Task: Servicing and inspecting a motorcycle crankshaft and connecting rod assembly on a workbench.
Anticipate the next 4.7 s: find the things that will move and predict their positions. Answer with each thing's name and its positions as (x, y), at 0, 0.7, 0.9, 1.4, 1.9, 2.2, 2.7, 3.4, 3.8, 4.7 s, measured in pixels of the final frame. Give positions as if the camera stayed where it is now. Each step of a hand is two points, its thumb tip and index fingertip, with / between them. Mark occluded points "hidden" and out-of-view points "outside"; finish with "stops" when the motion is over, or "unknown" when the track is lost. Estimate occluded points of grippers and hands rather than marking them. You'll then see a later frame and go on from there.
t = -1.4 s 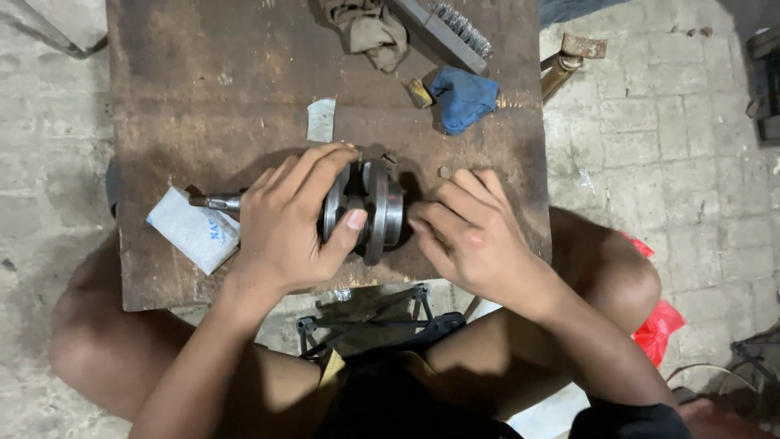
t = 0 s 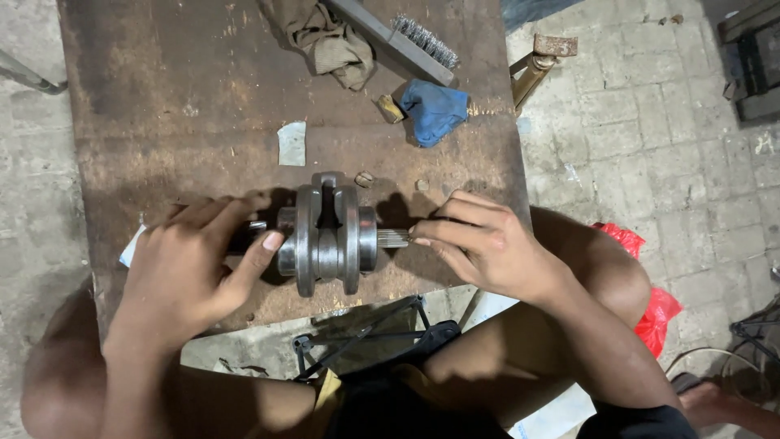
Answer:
small folded sandpaper piece: (411, 233) (413, 223) (422, 223) (420, 221) (417, 222) (414, 231) (386, 230) (383, 248) (395, 215) (382, 238)
left hand: (273, 238)/(264, 200) (291, 296)/(283, 193) (285, 281)/(281, 206) (266, 272)/(278, 207) (284, 280)/(280, 203) (272, 278)/(281, 208) (256, 277)/(280, 213) (271, 280)/(278, 215) (277, 283)/(277, 213) (277, 275)/(279, 210)
right hand: (423, 241)/(415, 232) (418, 233)/(424, 213) (429, 227)/(428, 220) (444, 223)/(413, 232) (444, 216)/(410, 230) (434, 222)/(418, 224) (405, 225)/(393, 223) (395, 242)/(376, 239) (397, 221)/(395, 211) (379, 237)/(382, 234)

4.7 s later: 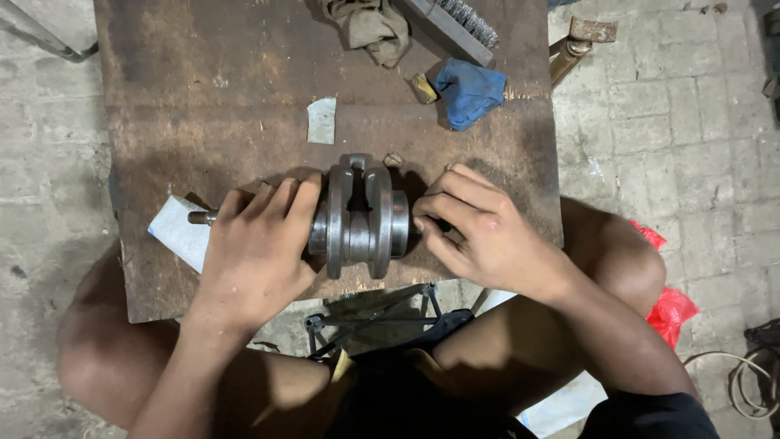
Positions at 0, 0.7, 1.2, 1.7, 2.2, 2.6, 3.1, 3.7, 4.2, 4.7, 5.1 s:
right hand: (414, 219)/(417, 216) (413, 223)/(414, 218) (427, 224)/(431, 217) (413, 220)/(416, 213) (412, 219)/(412, 211) (418, 223)/(416, 212) (410, 224)/(408, 214) (428, 217)/(434, 214) (419, 219)/(416, 211) (418, 217)/(419, 215) (415, 215)/(415, 222)

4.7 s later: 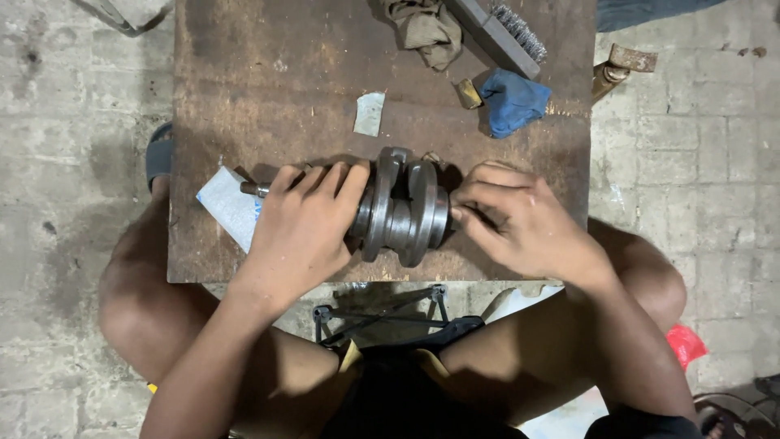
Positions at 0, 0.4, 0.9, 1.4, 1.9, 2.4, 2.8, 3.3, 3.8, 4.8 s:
left hand: (354, 237)/(354, 183) (352, 239)/(352, 182) (357, 238)/(356, 182) (350, 235)/(355, 183) (342, 230)/(355, 182) (326, 223)/(357, 186) (327, 224)/(357, 187) (324, 223)/(356, 186) (332, 226)/(356, 188) (325, 217)/(357, 181)
right hand: (459, 212)/(458, 211) (459, 209)/(456, 217) (474, 214)/(470, 217) (461, 210)/(458, 217) (474, 213)/(470, 220) (460, 211)/(453, 215) (478, 214)/(466, 220) (462, 212)/(452, 214) (470, 216)/(461, 221) (475, 215)/(462, 219)

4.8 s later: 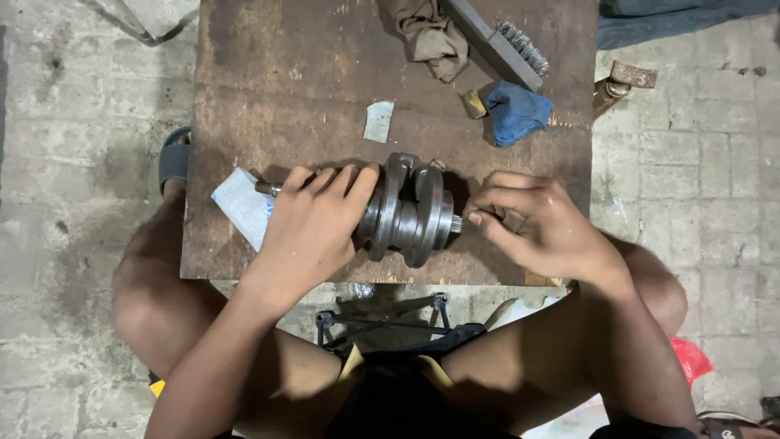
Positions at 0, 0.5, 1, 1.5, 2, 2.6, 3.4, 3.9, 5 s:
left hand: (334, 218)/(366, 184) (338, 214)/(364, 185) (337, 222)/(365, 188) (337, 221)/(370, 184) (337, 222)/(368, 182) (353, 258)/(369, 182) (348, 244)/(369, 176) (351, 243)/(370, 174) (339, 232)/(370, 169)

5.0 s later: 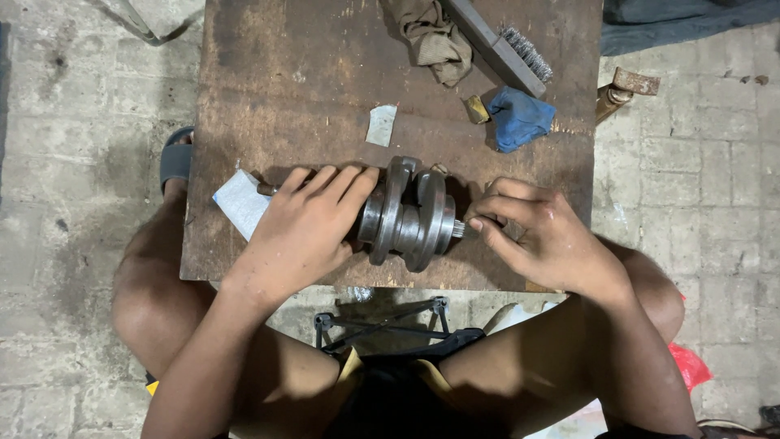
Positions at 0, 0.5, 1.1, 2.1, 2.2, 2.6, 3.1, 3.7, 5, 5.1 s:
left hand: (341, 235)/(373, 173) (343, 235)/(373, 174) (347, 240)/(372, 172) (356, 247)/(371, 173) (357, 246)/(372, 174) (355, 246)/(371, 173) (347, 242)/(369, 176) (347, 241)/(367, 177) (334, 235)/(370, 181) (334, 234)/(370, 181)
right hand: (476, 223)/(478, 224) (476, 223)/(479, 224) (474, 222)/(478, 225) (476, 222)/(478, 223) (477, 221)/(477, 223) (472, 229)/(474, 226) (462, 234)/(464, 223) (469, 228)/(476, 226) (464, 225)/(461, 225) (457, 224)/(455, 224)

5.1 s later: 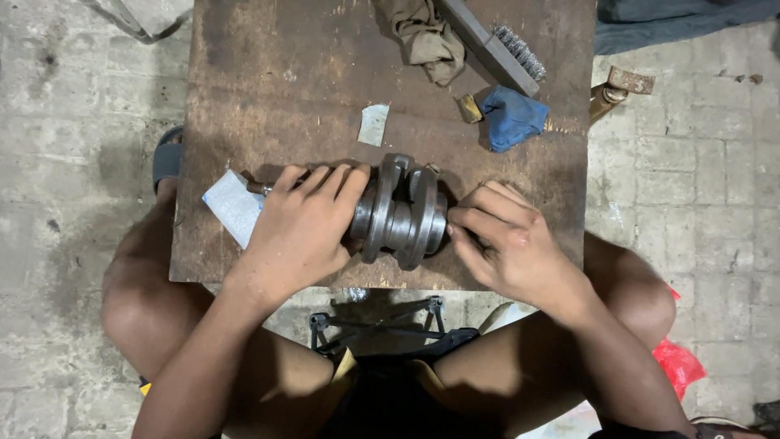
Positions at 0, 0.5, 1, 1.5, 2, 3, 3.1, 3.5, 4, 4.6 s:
right hand: (448, 224)/(446, 224) (463, 230)/(458, 234) (462, 226)/(461, 229) (455, 223)/(453, 227) (469, 227)/(463, 232) (470, 229)/(466, 234) (457, 227)/(452, 229) (454, 230)/(451, 232) (468, 229)/(462, 233) (475, 229)/(474, 235)

